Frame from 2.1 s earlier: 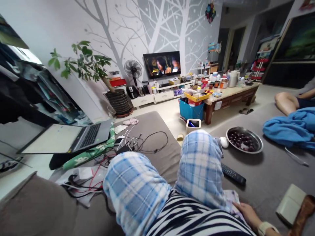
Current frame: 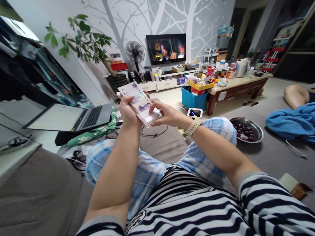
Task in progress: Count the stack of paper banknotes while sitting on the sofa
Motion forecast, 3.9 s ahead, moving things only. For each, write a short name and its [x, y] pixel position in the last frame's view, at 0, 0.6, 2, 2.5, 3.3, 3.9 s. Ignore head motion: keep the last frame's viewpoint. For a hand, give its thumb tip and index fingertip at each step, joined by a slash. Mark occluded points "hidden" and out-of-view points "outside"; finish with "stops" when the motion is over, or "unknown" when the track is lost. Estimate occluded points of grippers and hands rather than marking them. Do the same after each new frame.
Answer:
stack of purple banknotes: [140, 105] [137, 101] [142, 108] [141, 111] [141, 110] [142, 109]
right hand: [151, 126]/[152, 113] [155, 121]/[152, 110] [150, 121]/[142, 106] [154, 133]/[143, 116] [154, 128]/[146, 119] [154, 128]/[148, 120]

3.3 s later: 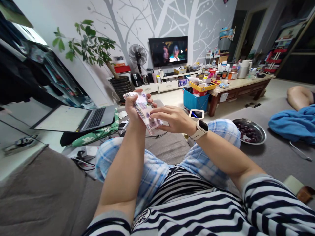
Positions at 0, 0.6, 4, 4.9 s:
stack of purple banknotes: [145, 110] [146, 110] [164, 98] [163, 97]
left hand: [135, 92]/[140, 91] [136, 95]/[138, 88] [158, 95]/[162, 95] [160, 95]/[162, 96]

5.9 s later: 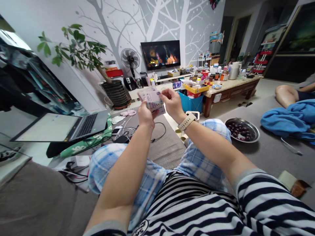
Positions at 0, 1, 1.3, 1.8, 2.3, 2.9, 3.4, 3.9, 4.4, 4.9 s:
left hand: [144, 99]/[149, 98] [146, 100]/[151, 99] [148, 99]/[151, 98] [152, 100]/[153, 98] [146, 99]/[150, 97] [147, 98]/[151, 97] [146, 98]/[151, 97] [147, 98]/[150, 96] [152, 100]/[152, 96] [147, 98]/[151, 96]

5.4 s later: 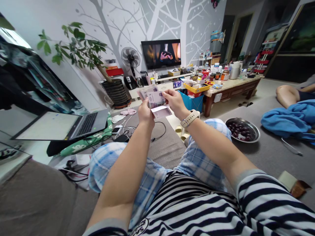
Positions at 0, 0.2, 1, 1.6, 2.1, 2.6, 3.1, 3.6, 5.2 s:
left hand: [147, 97]/[151, 95] [148, 97]/[151, 95] [147, 97]/[151, 95] [152, 99]/[153, 98] [149, 98]/[153, 96] [152, 100]/[156, 97] stops

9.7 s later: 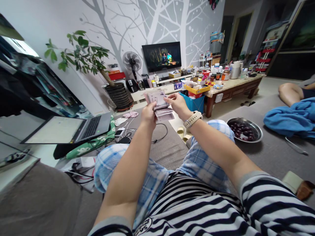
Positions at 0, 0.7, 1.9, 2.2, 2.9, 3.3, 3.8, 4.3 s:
stack of purple banknotes: [158, 102] [158, 102] [158, 102] [158, 102] [157, 106] [159, 108] [160, 111] [156, 88]
left hand: [156, 102]/[157, 100] [153, 100]/[157, 98] [153, 99]/[157, 98] [153, 99]/[157, 98] [152, 103]/[156, 101] [155, 107]/[159, 108] [156, 108]/[159, 108] [150, 83]/[155, 83]
right hand: [164, 98]/[168, 100] [164, 97]/[167, 100] [164, 96]/[165, 100] [164, 96]/[166, 100] [159, 104]/[164, 108] [164, 112]/[168, 110] [161, 120]/[159, 112] [157, 97]/[154, 90]

